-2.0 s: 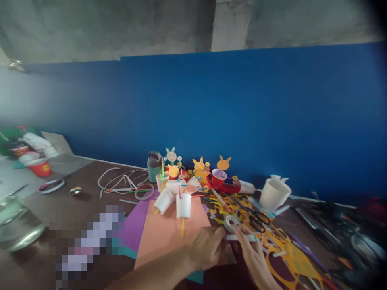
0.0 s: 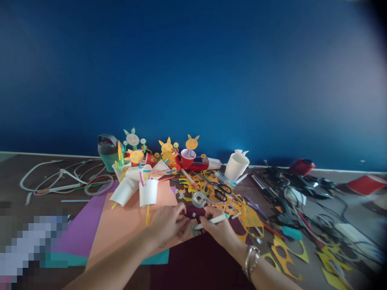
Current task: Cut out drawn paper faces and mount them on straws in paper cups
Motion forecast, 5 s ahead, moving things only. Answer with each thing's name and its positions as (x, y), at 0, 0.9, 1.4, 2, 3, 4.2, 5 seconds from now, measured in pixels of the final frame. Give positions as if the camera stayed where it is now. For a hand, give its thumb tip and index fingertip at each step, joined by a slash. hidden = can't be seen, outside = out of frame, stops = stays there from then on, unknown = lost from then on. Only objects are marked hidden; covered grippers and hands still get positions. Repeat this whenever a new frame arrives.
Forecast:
white marker with green tip: (213, 221) (212, 221) (212, 223) (212, 221) (215, 220) (219, 215) (207, 195)
left hand: (186, 218)/(185, 215) (188, 217)/(185, 215) (188, 217)/(185, 215) (185, 217)/(185, 215) (189, 218)/(185, 215) (186, 216)/(187, 199) (179, 208)/(178, 186)
right hand: (201, 217)/(207, 225) (202, 218)/(209, 226) (201, 219)/(209, 226) (200, 216)/(207, 226) (205, 218)/(211, 224) (204, 208)/(208, 215) (193, 196)/(193, 196)

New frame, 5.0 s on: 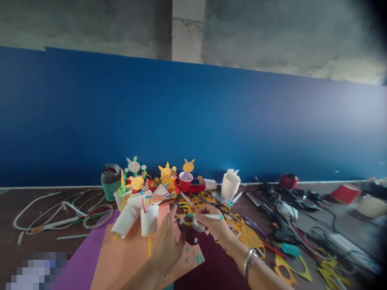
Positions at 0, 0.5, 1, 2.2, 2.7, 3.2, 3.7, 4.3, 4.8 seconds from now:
white marker with green tip: (207, 217) (178, 209) stops
black-handled scissors: (220, 209) (219, 213) (218, 217) (196, 241) (192, 241) (186, 240) (180, 237) (192, 230) outside
peach paper sheet: (138, 255) (138, 255) (138, 265) (137, 265) (137, 265) (137, 266) (137, 267) (148, 247) (152, 248)
left hand: (182, 233)/(180, 210) (193, 266)/(191, 256) (186, 272)/(190, 265) (186, 273)/(191, 269) (186, 272)/(190, 270) (188, 272)/(190, 276) (187, 272)/(189, 276) (158, 271)/(162, 270) (167, 272)/(164, 274)
right hand: (194, 218)/(194, 218) (223, 219)/(216, 209) (220, 223)/(211, 213) (204, 245)/(201, 246) (199, 246)/(198, 247) (196, 244)/(194, 247) (190, 237)/(189, 239) (200, 235)/(199, 234) outside

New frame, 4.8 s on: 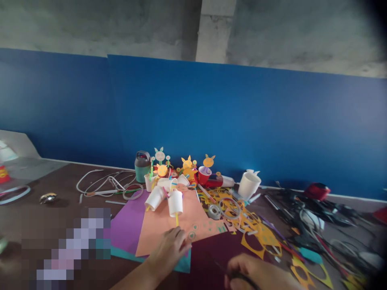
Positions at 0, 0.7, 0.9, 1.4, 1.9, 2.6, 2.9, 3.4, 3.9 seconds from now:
black-handled scissors: (229, 274) (201, 259) (199, 257) (197, 252) (195, 244) (216, 255) (222, 225) (210, 213) (207, 211)
peach paper sheet: (175, 223) (175, 224) (175, 224) (174, 223) (173, 223) (168, 221) (170, 224) (169, 227) (167, 232)
left hand: (187, 245)/(185, 245) (180, 241)/(183, 248) (181, 242)/(183, 249) (181, 243)/(184, 251) (181, 244)/(184, 251) (176, 240)/(182, 241) (187, 251)/(196, 241) (188, 252)/(196, 241) (191, 251)/(195, 244)
right hand: (231, 281)/(230, 281) (195, 267)/(200, 279) (189, 256)/(193, 274) (183, 253)/(189, 266) (185, 240)/(187, 251) (213, 265)/(213, 268) (224, 237)/(224, 235) (217, 221)/(210, 218) (216, 218)/(207, 217)

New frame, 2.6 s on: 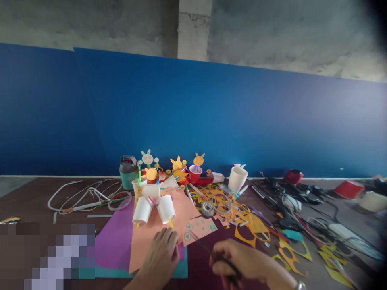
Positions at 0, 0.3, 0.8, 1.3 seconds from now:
black-handled scissors: (213, 255) (216, 222) (204, 212) (200, 210)
peach paper sheet: (161, 227) (164, 231) (164, 233) (162, 238)
left hand: (171, 246)/(178, 246) (183, 255)/(192, 243) (185, 255)/(192, 242) (188, 254)/(191, 245)
right hand: (211, 265)/(211, 268) (220, 234)/(219, 232) (212, 219)/(205, 216) (210, 216)/(201, 216)

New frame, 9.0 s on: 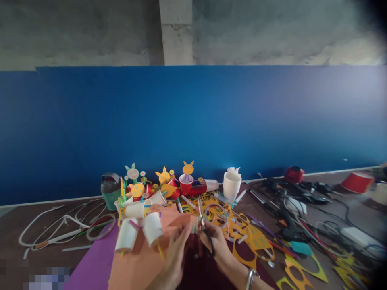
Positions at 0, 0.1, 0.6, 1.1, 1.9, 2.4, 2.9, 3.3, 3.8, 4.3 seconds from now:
black-handled scissors: (203, 226) (203, 226) (195, 233) stops
small peach cutout with green drawing: (193, 226) (192, 225) (187, 221) (187, 221) (187, 220) (187, 220) (187, 220) (186, 220) (185, 220) hidden
right hand: (195, 228)/(195, 232) (196, 228)/(195, 232) (188, 244)/(190, 243) (188, 243)/(189, 243) (188, 242)/(191, 245) stops

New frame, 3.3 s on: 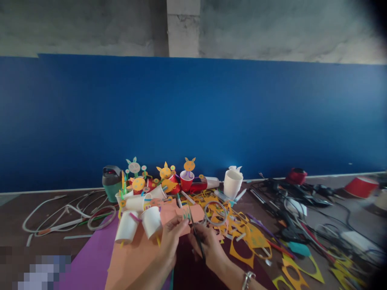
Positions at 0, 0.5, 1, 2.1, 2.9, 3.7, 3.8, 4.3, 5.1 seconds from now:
right hand: (186, 237)/(191, 241) (186, 236)/(191, 242) (187, 236)/(191, 242) (186, 237)/(190, 242) (185, 242)/(190, 244) (186, 243)/(192, 244) stops

